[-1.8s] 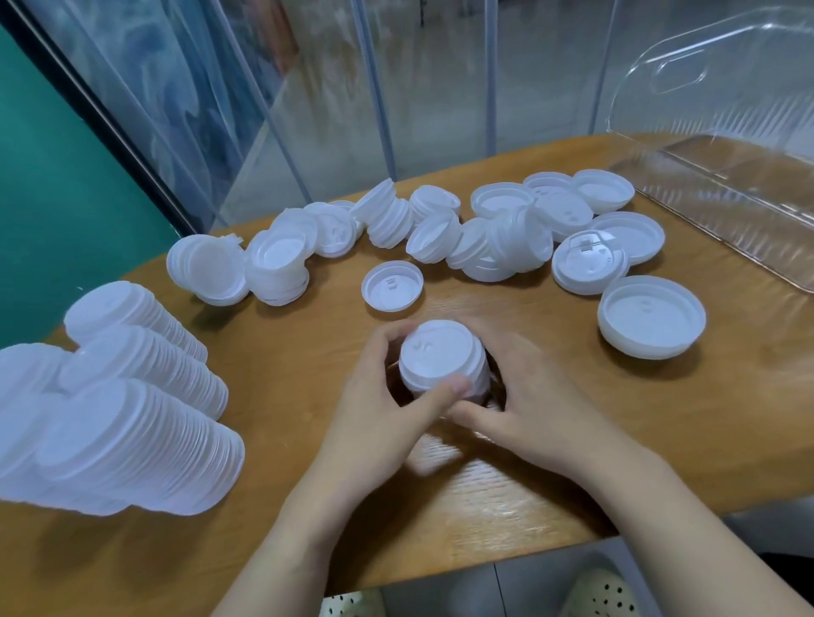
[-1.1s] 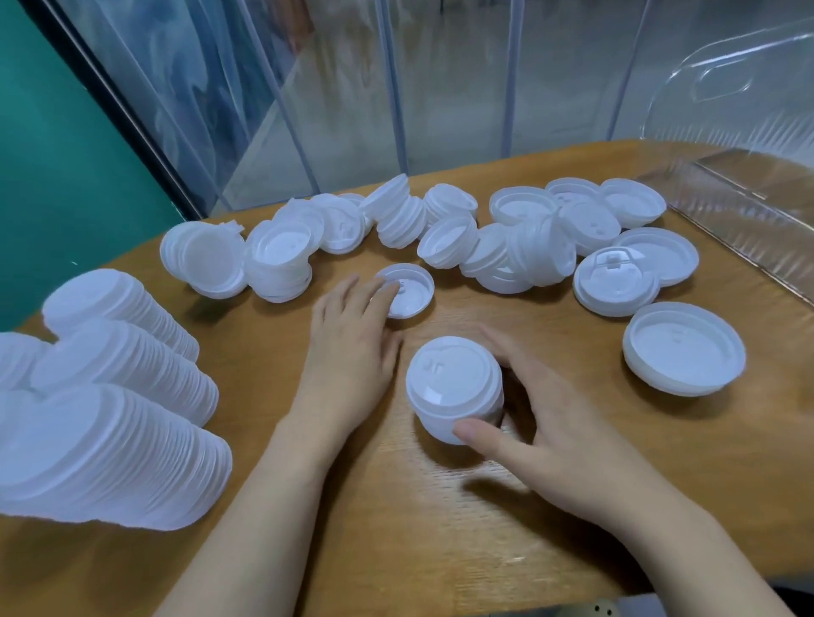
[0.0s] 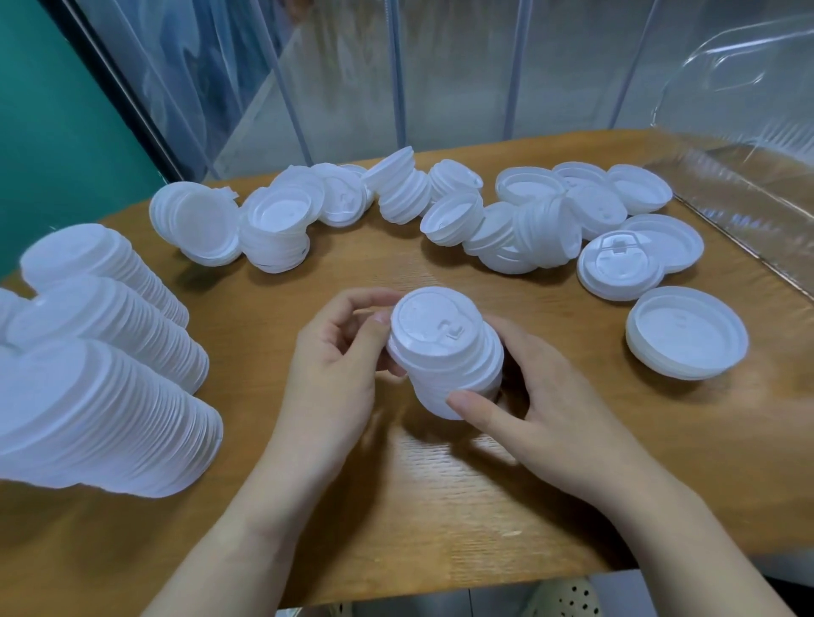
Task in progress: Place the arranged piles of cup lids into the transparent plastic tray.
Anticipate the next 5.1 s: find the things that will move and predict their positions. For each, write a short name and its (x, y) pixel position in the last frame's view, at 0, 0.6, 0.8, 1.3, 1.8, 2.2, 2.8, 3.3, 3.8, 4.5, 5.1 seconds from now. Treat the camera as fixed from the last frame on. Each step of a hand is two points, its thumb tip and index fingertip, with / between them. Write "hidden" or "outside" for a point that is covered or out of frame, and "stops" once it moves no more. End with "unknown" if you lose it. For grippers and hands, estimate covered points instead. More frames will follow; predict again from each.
growing stack of white cup lids: (455, 379) (458, 373) (460, 374) (469, 371) (481, 371) (487, 357) (491, 363) (491, 361) (481, 369) (488, 365) (488, 367)
white cup lid: (436, 328) (458, 339) (460, 341) (471, 345) (481, 352) (488, 340) (494, 346) (494, 346) (477, 354) hidden hidden
few nested white cup lids: (688, 328) (688, 328) (688, 328) (688, 328) (677, 327) (610, 317) (603, 302) (598, 297) (526, 292) (487, 335) (488, 340)
left hand: (382, 312)/(406, 302) (415, 317)/(430, 324) (443, 338)/(439, 323) (456, 328)/(447, 323) (515, 403)/(476, 320) (530, 403)/(483, 312) (530, 402)/(483, 316) (532, 403)/(479, 311) (536, 401)/(495, 317) (526, 405)/(483, 310) (529, 406)/(487, 311)
right hand: (453, 400)/(454, 324) (451, 403)/(456, 329) (452, 406)/(470, 309) (460, 396)/(472, 309) (624, 352)/(686, 287) (570, 339)/(624, 256) (564, 310)/(614, 249) (560, 312)/(606, 249) (516, 333)/(559, 249) (482, 395)/(496, 304) (489, 399)/(499, 308)

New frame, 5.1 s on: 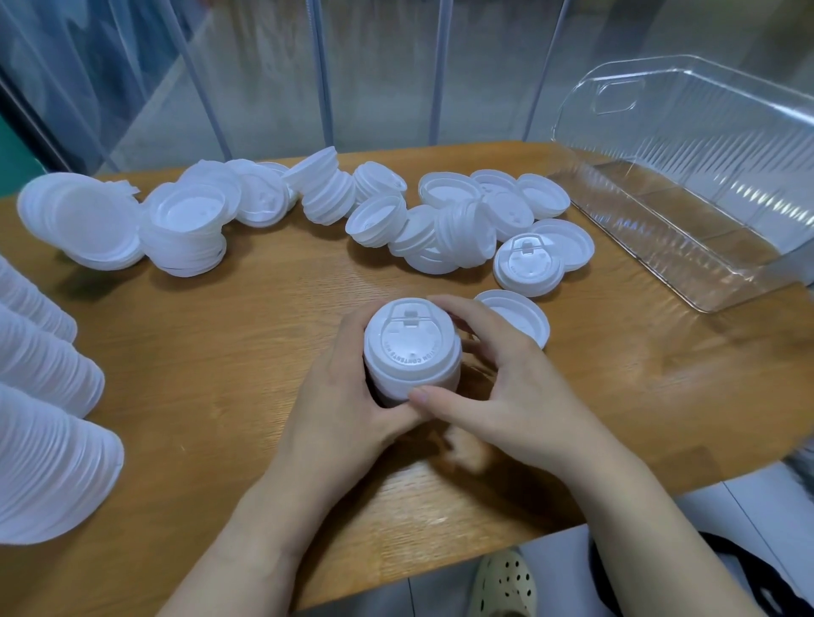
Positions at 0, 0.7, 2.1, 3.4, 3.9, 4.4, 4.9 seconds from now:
growing stack of white cup lids: (412, 364) (414, 361) (414, 356) (413, 367) (415, 365) (420, 347) (409, 351)
few nested white cup lids: (513, 319) (511, 323) (479, 265) (412, 332) (417, 333) (422, 315) (393, 323)
white cup lids with flip tab: (528, 263) (528, 263) (528, 263) (528, 263) (528, 263) (527, 262) (439, 281)
left hand: (451, 398)/(409, 310) (462, 414)/(405, 304) (451, 394)/(410, 309) (447, 385)/(402, 303) (450, 393)/(409, 314) (454, 395)/(410, 304) (457, 385)/(413, 306)
right hand: (414, 394)/(420, 306) (488, 349)/(527, 282) (466, 298)/(483, 247) (418, 372)/(426, 284) (425, 361)/(422, 296) (501, 289)/(540, 242) (428, 319)/(445, 259)

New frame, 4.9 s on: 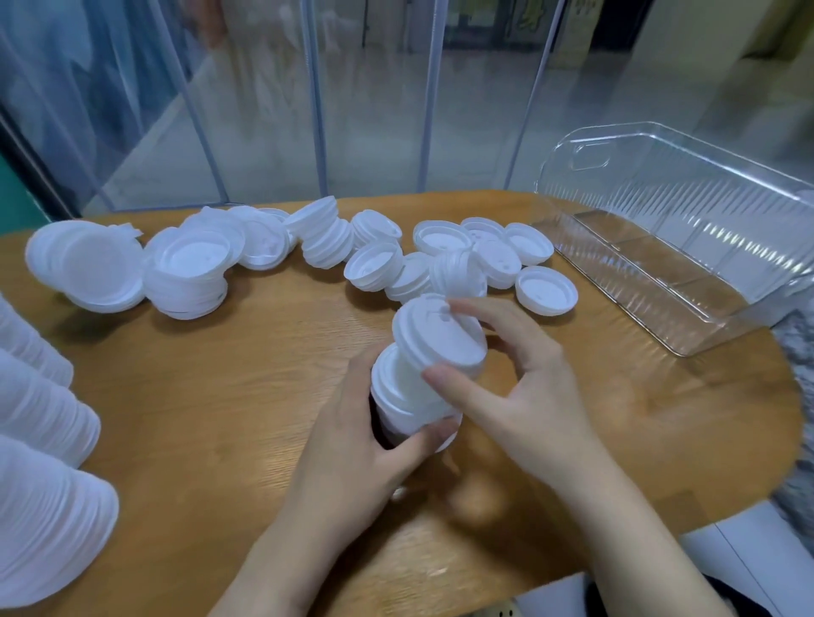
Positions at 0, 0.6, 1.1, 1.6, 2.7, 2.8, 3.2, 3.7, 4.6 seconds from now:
growing stack of white cup lids: (410, 399) (416, 400) (420, 391) (417, 393) (422, 390) (424, 389) (426, 393) stops
white cup lids with flip tab: (440, 336) (414, 371) (419, 363) (415, 374) (416, 367) (418, 367) (421, 375) (413, 381) hidden
white cup lid: (546, 290) (546, 290) (546, 290) (546, 290) (545, 281) (548, 289) (547, 313) (442, 295) (440, 355)
right hand: (430, 370)/(443, 312) (408, 413)/(413, 338) (494, 358)/(493, 295) (408, 416)/(425, 322) (519, 299)/(554, 269) (518, 307)/(554, 274) (527, 302)/(544, 295) (401, 326)/(447, 269) (419, 407)/(442, 316)

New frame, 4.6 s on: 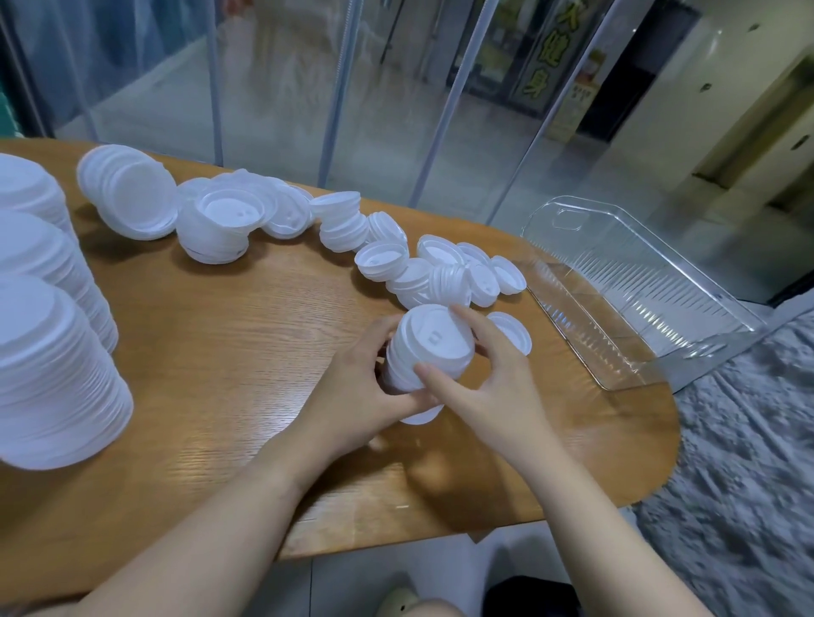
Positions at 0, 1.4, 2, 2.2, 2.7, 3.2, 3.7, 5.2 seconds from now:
growing stack of white cup lids: (424, 365) (428, 360) (431, 363) (431, 362) (430, 367) (423, 369) (424, 370) (369, 330)
white cup lid: (436, 338) (436, 344) (437, 344) (438, 343) (437, 349) (425, 352) hidden hidden
white cup lid: (509, 335) (507, 326) (503, 333) (503, 333) (494, 323) (448, 317) (432, 350) (373, 315)
white cup lid: (382, 254) (382, 254) (382, 254) (382, 254) (382, 254) (382, 254) (382, 254) (413, 256)
left hand: (443, 393)/(426, 322) (455, 408)/(428, 315) (465, 390)/(434, 322) (459, 390)/(434, 326) (460, 393)/(432, 327) (460, 401)/(429, 325) (450, 398)/(425, 330) (404, 368)/(365, 289)
right hand: (417, 372)/(447, 308) (481, 344)/(505, 307) (481, 344)/(507, 306) (485, 349)/(504, 310) (471, 325)/(500, 311) (431, 338)/(454, 302) (415, 382)/(436, 325) (391, 252)/(398, 256)

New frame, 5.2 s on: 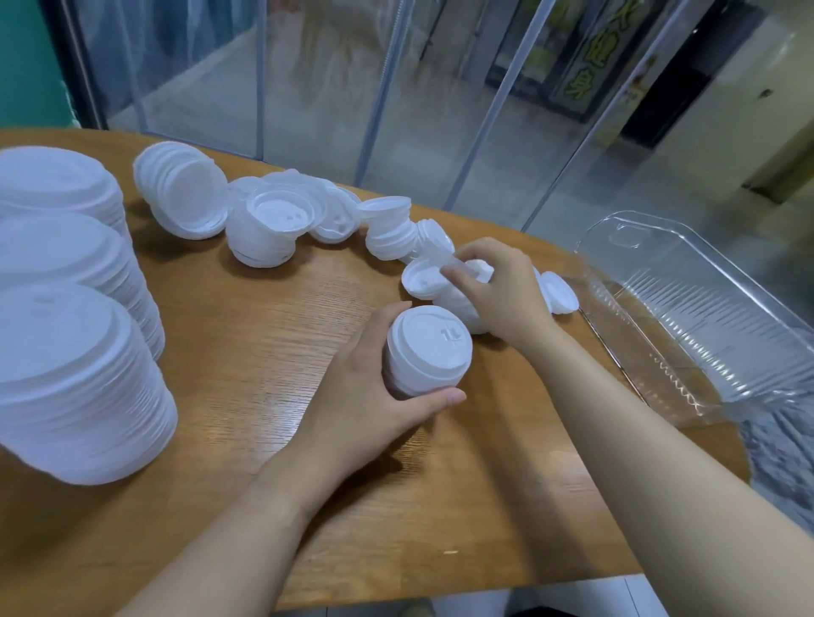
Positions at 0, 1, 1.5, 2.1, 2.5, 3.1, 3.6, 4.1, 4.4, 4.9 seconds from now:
white cup lid: (468, 272) (434, 333) (433, 338) (432, 337) (434, 336) (435, 335) (416, 339) hidden hidden hidden
few nested white cup lids: (425, 279) (425, 279) (425, 279) (425, 279) (427, 277) (495, 281) (469, 310) (441, 327) stops
left hand: (463, 401)/(423, 310) (461, 398)/(426, 312) (455, 397)/(425, 314) (461, 400)/(424, 317) (468, 406)/(413, 302) (468, 387)/(431, 305) (468, 386)/(427, 307) (468, 388)/(426, 307) (468, 377)/(421, 295) (459, 381)/(421, 303)
right hand: (446, 267)/(454, 271) (461, 303)/(445, 324) (410, 362)/(434, 303) (472, 280)/(458, 276) (442, 303)/(439, 302) (541, 257)/(511, 248) (488, 280)/(466, 273) (452, 295)/(431, 306) (448, 298)/(431, 314) (479, 299)/(438, 314)

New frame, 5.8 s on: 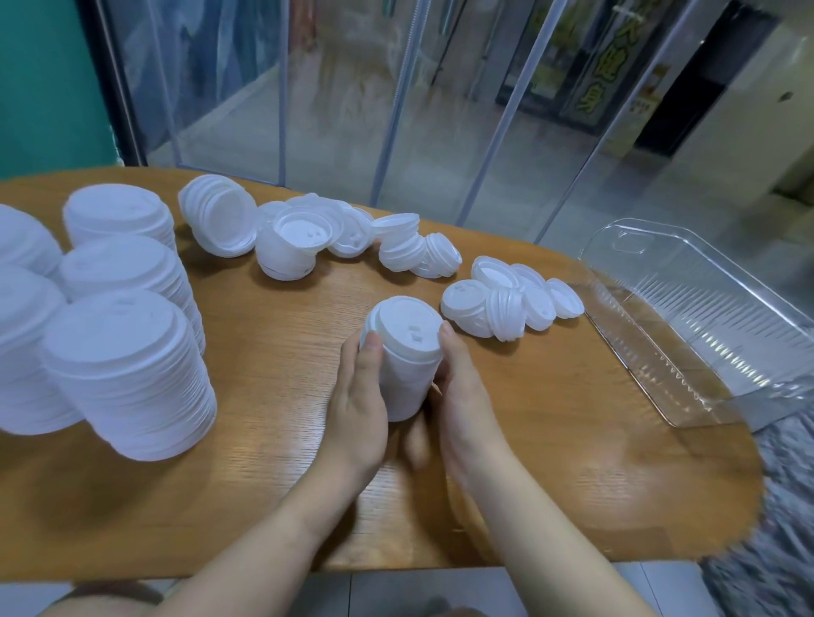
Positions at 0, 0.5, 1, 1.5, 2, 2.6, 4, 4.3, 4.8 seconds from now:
small bunch of white cup lids: (511, 314) (508, 311) (508, 310) (490, 283) (406, 323) (402, 322) (413, 324) hidden hidden
small bunch of white cup lids: (495, 313) (495, 313) (495, 313) (495, 313) (495, 313) hidden (494, 280) (424, 300) (412, 315)
left hand: (371, 337)/(393, 323) (380, 339)/(364, 313) (417, 406)/(385, 339) (416, 408)/(387, 343) (416, 406)/(384, 338) (416, 405)/(386, 344) (418, 408)/(389, 340) stops
right hand: (441, 331)/(404, 328) (499, 312)/(504, 308) (500, 337)/(515, 297) (481, 313)/(488, 268) (400, 358)/(405, 288) (389, 346)/(402, 291) (479, 287)/(491, 261) (409, 321)/(409, 265) (394, 341)/(392, 269)

